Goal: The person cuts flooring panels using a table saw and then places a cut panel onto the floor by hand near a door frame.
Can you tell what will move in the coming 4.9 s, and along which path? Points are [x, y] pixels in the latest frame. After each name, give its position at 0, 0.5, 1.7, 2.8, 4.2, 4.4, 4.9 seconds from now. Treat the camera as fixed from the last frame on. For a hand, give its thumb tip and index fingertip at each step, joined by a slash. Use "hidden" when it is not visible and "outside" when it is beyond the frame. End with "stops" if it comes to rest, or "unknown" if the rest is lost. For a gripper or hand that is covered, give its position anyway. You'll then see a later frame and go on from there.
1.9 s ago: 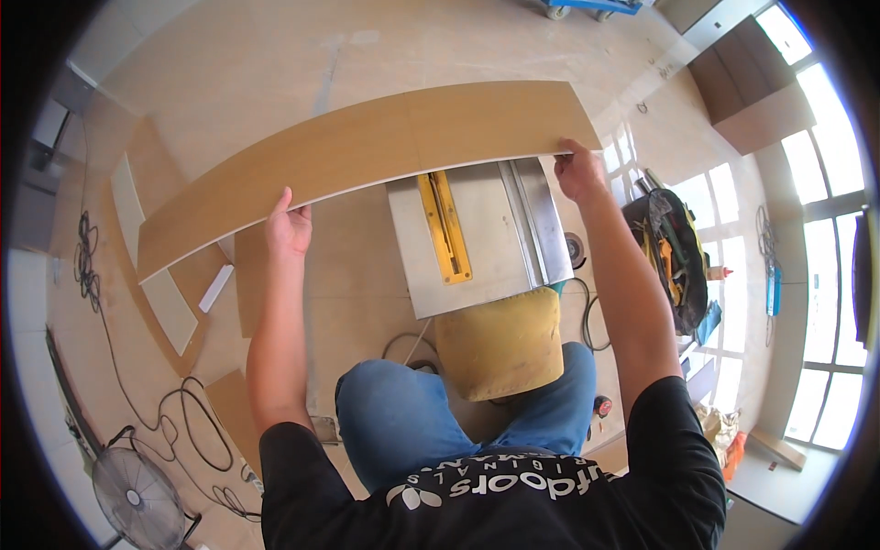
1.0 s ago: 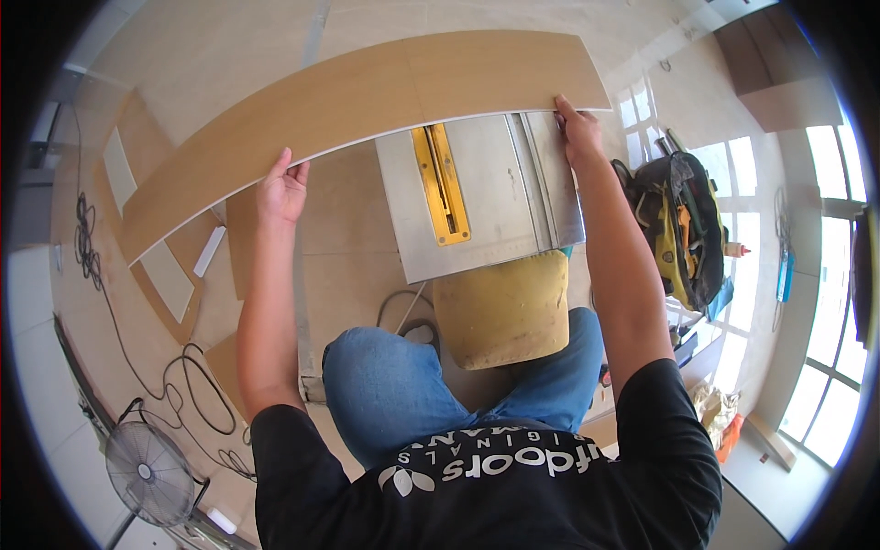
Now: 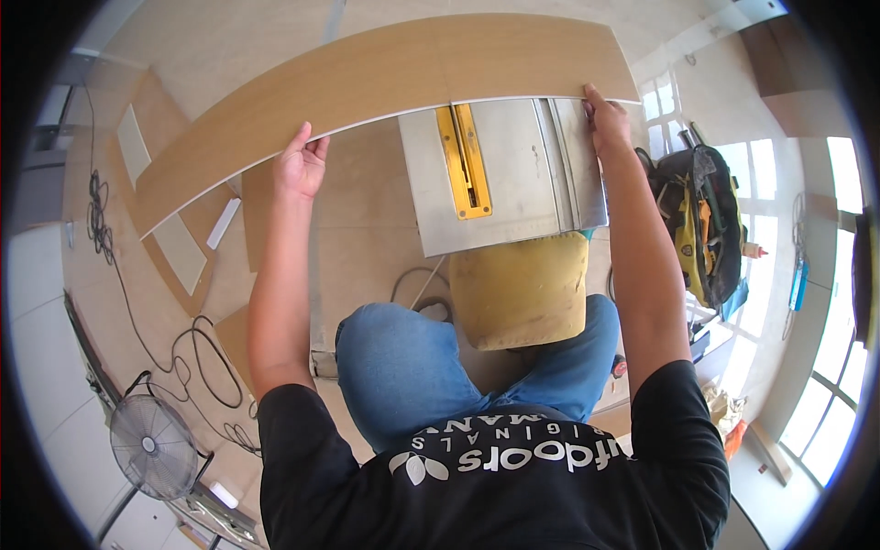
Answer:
long wood-look flooring plank: [327, 85] [323, 94] [314, 130] [309, 167] [315, 199] [290, 215] [270, 197]
short wood-look plank offcut: hidden hidden hidden [578, 143] [585, 202] [682, 317] [606, 442]
left hand: [305, 126]/[301, 119] [305, 136]/[301, 127] [309, 171]/[306, 159] [313, 203]/[311, 192] [286, 243]/[296, 234] [266, 264]/[280, 249] [248, 280]/[257, 259]
right hand: [588, 84]/[585, 94] [591, 93]/[586, 105] [600, 129]/[596, 137] [605, 159]/[600, 168] [615, 221]/[608, 223] [689, 309]/[683, 303] [631, 453]/[626, 454]

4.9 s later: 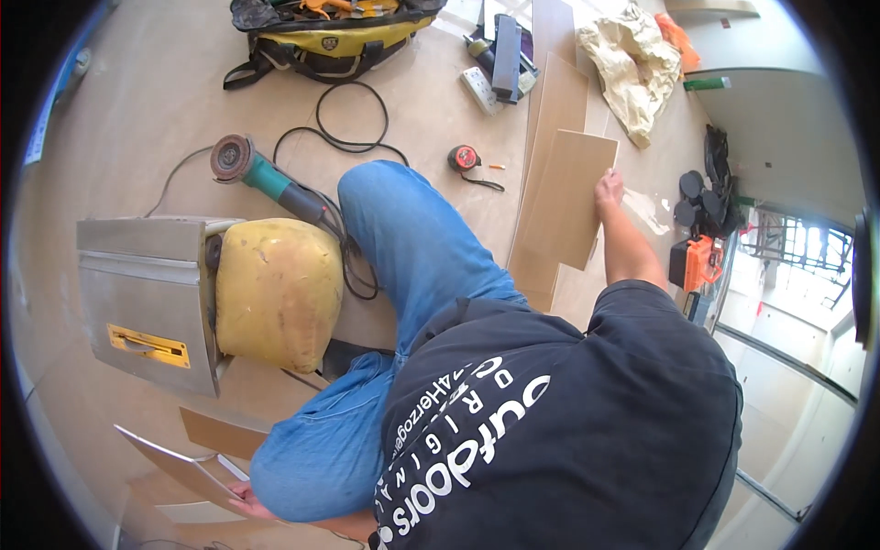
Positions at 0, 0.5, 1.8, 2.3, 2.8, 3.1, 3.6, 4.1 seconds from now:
long wood-look flooring plank: [186, 470] [217, 493] [60, 309] [98, 322] [119, 363] [123, 391] [86, 419] hidden
short wood-look plank offcut: [573, 197] [477, 236] hidden hidden hidden hidden hidden hidden
medium wood-look flooring plank: [223, 434] [223, 434] [223, 434] [354, 482] [324, 454] [323, 455] [319, 458] outside
small narrow flooring strip: hidden hidden hidden [425, 452] [412, 460] [345, 472] hidden hidden
left hand: [231, 502]/[223, 489] [260, 520]/[247, 510] [299, 482]/[300, 487] [420, 467]/[423, 460] [414, 445]/[421, 449] [350, 465]/[359, 470] [338, 467]/[348, 468] outside
right hand: [609, 168]/[608, 173] [161, 45]/[163, 28] unknown

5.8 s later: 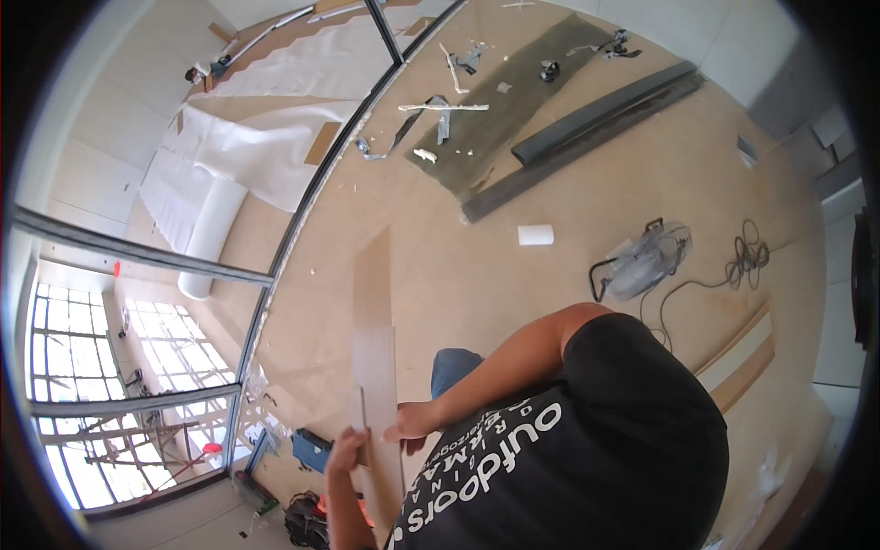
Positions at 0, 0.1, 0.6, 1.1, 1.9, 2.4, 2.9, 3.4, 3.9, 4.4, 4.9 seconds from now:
long wood-look flooring plank: [374, 399] [354, 375] [302, 204] [313, 132] [366, 26] outside outside outside outside outside outside
medium wood-look flooring plank: [381, 419] [358, 393] [304, 218] hidden hidden outside outside outside outside outside outside
left hand: [352, 446]/[356, 441] [352, 406]/[363, 407] [293, 221]/[310, 231] [297, 104]/[308, 114] [347, 2]/[352, 9] outside outside outside outside outside outside
right hand: [371, 447]/[382, 451] [356, 392]/[373, 400] [372, 165]/[381, 171] [384, 93]/[395, 98] outside/[415, 2] outside outside outside outside outside outside

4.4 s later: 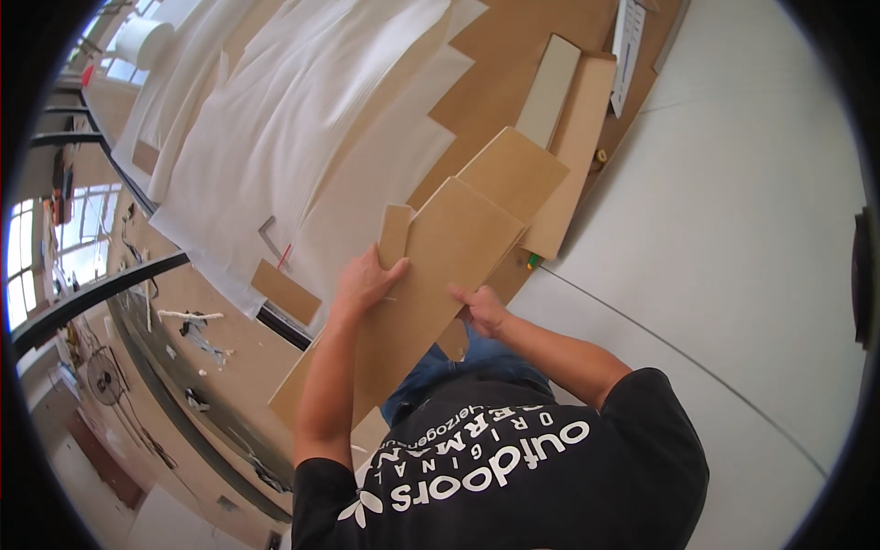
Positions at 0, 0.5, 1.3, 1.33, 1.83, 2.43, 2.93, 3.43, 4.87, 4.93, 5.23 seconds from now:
long wood-look flooring plank: [429, 268] [459, 157] [455, 128] [449, 131] [422, 144] [424, 145] [419, 147] [419, 147] hidden hidden hidden
medium wood-look flooring plank: [424, 275] [444, 158] [465, 126] [458, 130] [433, 146] [435, 154] hidden hidden hidden hidden hidden
small narrow flooring strip: [395, 236] [307, 273] [373, 372] [381, 381] [446, 389] [423, 375] [392, 350] [376, 359] [380, 369] stops
left hand: [400, 261]/[379, 255] [303, 263]/[303, 266] [376, 384]/[375, 381] [381, 383]/[379, 379] [447, 390]/[446, 390] [424, 373]/[424, 371] [395, 352]/[393, 349] [412, 378]/[412, 383] [409, 383]/[408, 392] stops
right hand: [454, 284]/[446, 281] [478, 144]/[475, 146] [466, 136]/[466, 143] [467, 135]/[470, 143] [429, 177]/[435, 176] [428, 191]/[434, 191] [367, 309]/[365, 307] [361, 352]/[362, 350] [371, 370]/[364, 364] stops

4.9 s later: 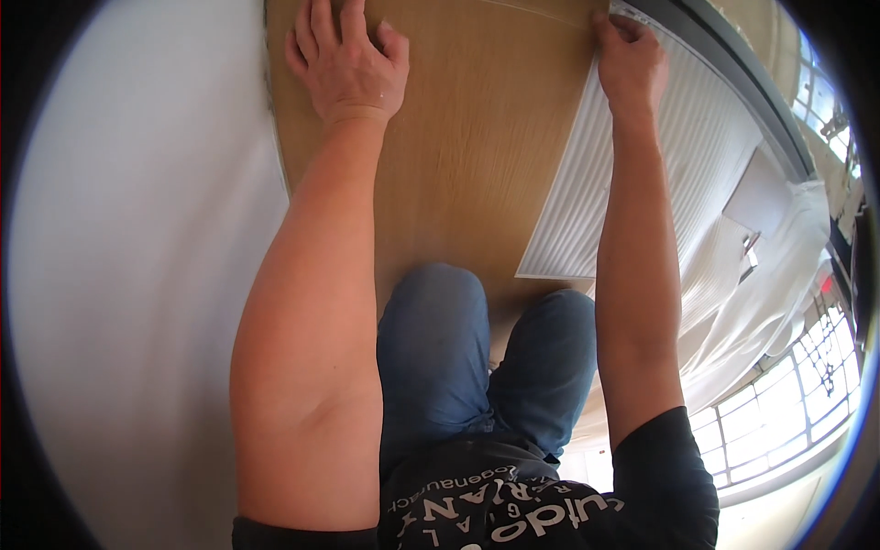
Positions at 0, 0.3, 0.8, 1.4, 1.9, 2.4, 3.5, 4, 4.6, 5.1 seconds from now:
small narrow flooring strip: [543, 5] [519, 1] [520, 4] outside outside outside outside [529, 0] outside outside
left hand: [395, 19]/outside [392, 28]/outside [389, 29]/outside stops
right hand: [594, 15]/[615, 23] [591, 18]/[611, 28] [600, 19]/[613, 23] [603, 13]/[613, 23] [608, 20]/[609, 22] [617, 23]/[618, 18] [602, 18]/[615, 14] [612, 26]/[615, 24] [602, 19]/[609, 17] [599, 7]/[612, 17]

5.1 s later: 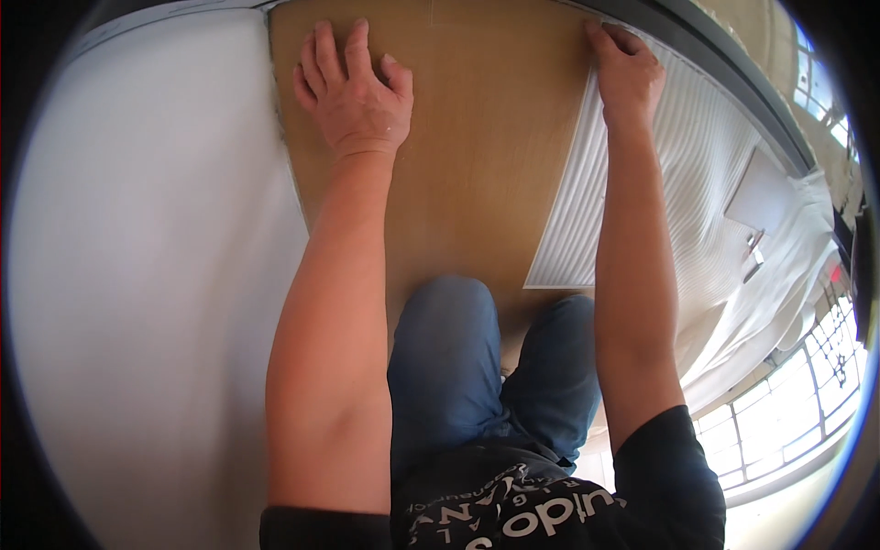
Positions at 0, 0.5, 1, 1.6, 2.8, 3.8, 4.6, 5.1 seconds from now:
small narrow flooring strip: [516, 14] [518, 8] [517, 14] [524, 11] [542, 14] [533, 54] stops
left hand: [388, 59]/[365, 26] outside outside/[421, 1] outside [550, 84]/[519, 18] [398, 223]/[385, 180] [463, 354]/[454, 349] [436, 333]/[435, 292]
right hand: [593, 24]/[606, 31] [596, 33]/[597, 37] [590, 29]/[598, 37] [589, 26]/[592, 30] [608, 49]/[599, 40] [503, 414]/[501, 407] [480, 392]/[480, 385] [510, 383]/[508, 378]

